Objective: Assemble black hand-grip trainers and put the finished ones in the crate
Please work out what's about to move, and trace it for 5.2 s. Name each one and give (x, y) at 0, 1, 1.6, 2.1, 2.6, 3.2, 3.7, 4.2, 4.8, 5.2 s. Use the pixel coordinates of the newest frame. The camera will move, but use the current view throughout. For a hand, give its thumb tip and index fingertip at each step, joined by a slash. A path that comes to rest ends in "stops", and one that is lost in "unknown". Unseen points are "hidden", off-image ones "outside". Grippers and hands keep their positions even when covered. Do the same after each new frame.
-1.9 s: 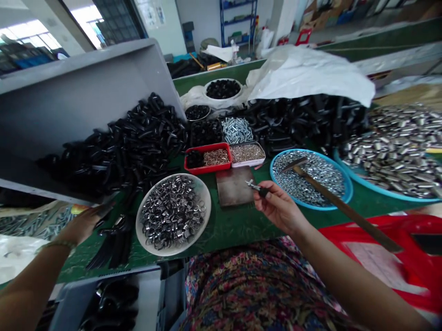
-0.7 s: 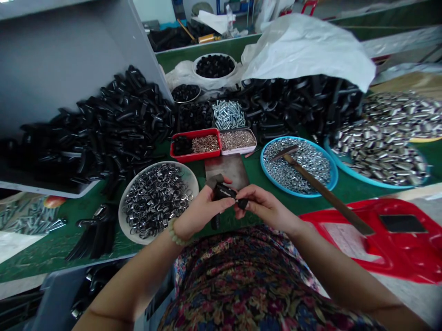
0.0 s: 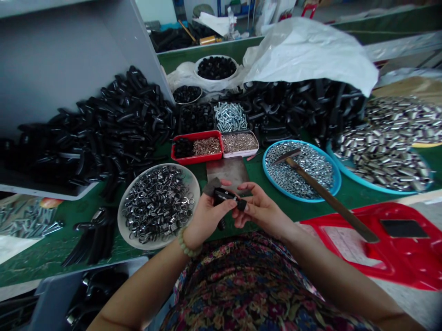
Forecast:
wooden-handled hammer: (322, 190) (322, 190) (322, 190) (322, 190) (322, 190) (260, 160) (281, 155) (341, 180) stops
black slotted gripper handle: (222, 197) (210, 180) (227, 184) (228, 179) (228, 179) (229, 179) (230, 180) (229, 179) (228, 179) (220, 181)
silver coil spring: hidden hidden hidden hidden hidden hidden hidden hidden (247, 177) (233, 177)
left hand: (236, 201)/(229, 186) (220, 186)/(218, 167) (226, 189)/(232, 176) (229, 188)/(227, 171) (230, 188)/(225, 170) (229, 188)/(226, 171) (231, 184)/(233, 173) (235, 165)/(225, 158) (240, 182)/(231, 162) (235, 184)/(226, 162)
right hand: (244, 205)/(240, 191) (213, 158)/(212, 157) (206, 145)/(206, 144) (231, 162)/(228, 164) (231, 173)/(231, 174) (267, 169)/(262, 162) (281, 168)/(279, 158) (344, 155)/(344, 155) (254, 178)/(253, 174) (239, 179)/(239, 175)

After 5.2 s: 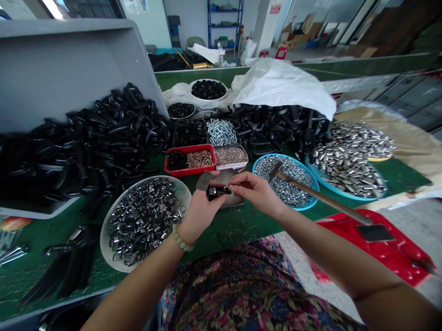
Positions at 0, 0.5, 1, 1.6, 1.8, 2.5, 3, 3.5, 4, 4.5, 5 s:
wooden-handled hammer: (314, 193) (314, 193) (314, 193) (314, 193) (314, 193) (314, 193) (314, 193) (314, 193) (314, 193) (309, 191) (273, 172)
black slotted gripper handle: (215, 192) (224, 194) (209, 194) (214, 211) (218, 217) (219, 228) (220, 195) (213, 201) (213, 201) (216, 200) (225, 199)
silver coil spring: (227, 188) (211, 178) (197, 179) (209, 180) (217, 185) (225, 192) (228, 187) (230, 194) stops
black curved gripper handle: hidden hidden hidden (273, 125) (255, 194) (248, 225) (209, 183) (215, 188) (215, 188) (223, 187) (227, 187)
black curved gripper handle: hidden hidden hidden (288, 102) (239, 149) stops
left hand: (229, 195)/(220, 174) (222, 184)/(223, 179) (206, 182)/(207, 184) (213, 184)/(213, 190) (222, 187)/(221, 191) (229, 200)/(225, 205) (218, 202)/(221, 197) (196, 157)/(198, 157) (198, 155)/(200, 155) (214, 183)/(218, 175) (222, 193)/(225, 192)
right hand: (232, 189)/(233, 186) (256, 127)/(254, 127) (251, 122)/(246, 118) (273, 107)/(271, 108) (244, 163)/(247, 170) (229, 187)/(233, 203) (206, 159)/(208, 159) (213, 158)/(207, 156) (235, 187)/(235, 188) (266, 183)/(265, 174) (279, 183)/(276, 176)

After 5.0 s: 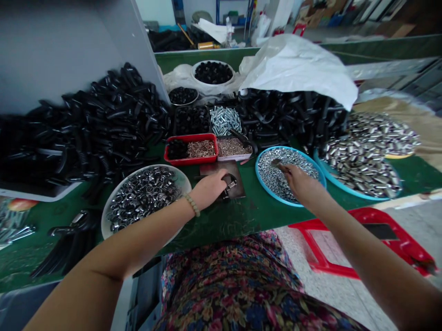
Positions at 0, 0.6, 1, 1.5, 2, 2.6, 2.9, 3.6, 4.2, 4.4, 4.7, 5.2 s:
wooden-handled hammer: (279, 165) (282, 164) (306, 190) (306, 190) (306, 190) (306, 190) (306, 190) (306, 190) (306, 190) (306, 190) (306, 190) (246, 162)
black slotted gripper handle: (226, 190) (223, 190) (218, 182) (213, 188) (213, 188) (219, 181) stops
silver coil spring: (232, 184) (231, 183) (227, 176) (222, 176) (222, 176) hidden hidden (222, 176) stops
black curved gripper handle: (229, 178) (219, 177) (228, 193) stops
left hand: (223, 185)/(226, 184) (216, 193)/(223, 184) (217, 186)/(215, 191) (228, 143)/(227, 145) (226, 161)/(227, 160) (219, 184)/(219, 182) (218, 185)/(217, 185) (219, 192)/(220, 189) (219, 193)/(219, 189) (219, 193)/(218, 190) (219, 193)/(219, 188) (219, 193)/(220, 186)
right hand: (284, 176)/(281, 170) (287, 176)/(287, 168) (237, 149)/(238, 148) (232, 144)/(233, 143) (232, 144)/(232, 145) (228, 161)/(228, 164) (223, 170)/(223, 172) (226, 170)/(226, 172) (225, 170)/(225, 172) (227, 174)/(226, 175) (251, 168)/(248, 161) (262, 177)/(256, 165)

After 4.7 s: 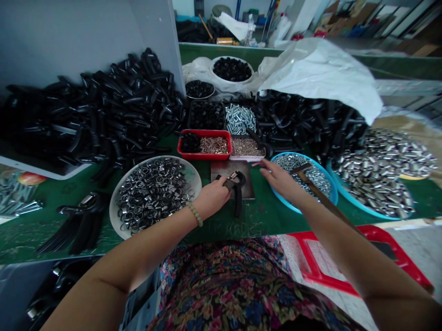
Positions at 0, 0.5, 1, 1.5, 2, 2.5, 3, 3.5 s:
wooden-handled hammer: (322, 197) (267, 165) (243, 167) (242, 174) (285, 175) (284, 178) (287, 179) (289, 184)
left hand: (230, 192)/(230, 187) (230, 192)/(231, 185) (230, 192)/(230, 189) (231, 153)/(226, 150) (248, 146)/(245, 145) (248, 145)/(246, 144) (251, 143)/(247, 144) (245, 161)/(246, 160)
right hand: (265, 172)/(262, 163) (278, 182)/(273, 168) (257, 179)/(250, 167) (256, 188)/(250, 173) (282, 184)/(279, 170) (279, 186)/(276, 174) (282, 187)/(278, 176) (283, 191)/(280, 180)

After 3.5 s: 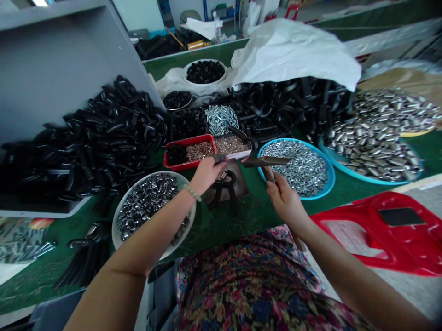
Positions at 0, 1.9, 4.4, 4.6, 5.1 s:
wooden-handled hammer: (269, 176) (289, 158) hidden hidden (323, 186)
black slotted gripper handle: (217, 191) (217, 191) (61, 256) hidden hidden
silver coil spring: (223, 176) (223, 176) (85, 232) hidden hidden
black curved gripper handle: (232, 193) (232, 193) (90, 251) hidden hidden
left hand: (227, 162)/(229, 160) (150, 154)/(152, 153) (67, 261)/(62, 268) (100, 185)/(98, 181) (180, 133)/(181, 131)
right hand: (268, 184)/(265, 172) (286, 169)/(288, 164) (212, 125)/(217, 126) (217, 130)/(219, 131) (245, 172)/(241, 171)

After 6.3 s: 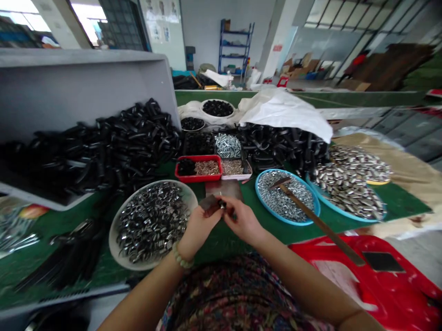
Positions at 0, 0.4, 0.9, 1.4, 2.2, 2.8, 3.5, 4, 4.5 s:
silver bolt: (222, 206) (223, 223) (228, 212) (245, 209) (291, 208) (251, 214) (246, 206) (244, 203) (250, 196)
black adjustment knob: (220, 208) (220, 227) (232, 219) (250, 219) (295, 217) (257, 223) (256, 213) (250, 209) (258, 203)
left hand: (225, 209)/(222, 199) (221, 231)/(222, 225) (186, 192)/(183, 194) (249, 216)/(243, 203) (281, 198)/(282, 196) (253, 210)/(252, 205) (232, 203)/(241, 207) (222, 169)/(226, 163) (179, 154)/(174, 150)
right hand: (224, 213)/(221, 200) (226, 217)/(228, 216) (232, 220)/(228, 214) (254, 225)/(244, 213) (298, 220)/(294, 214) (259, 224)/(253, 220) (256, 215)/(252, 210) (252, 210)/(250, 206) (259, 204)/(257, 200)

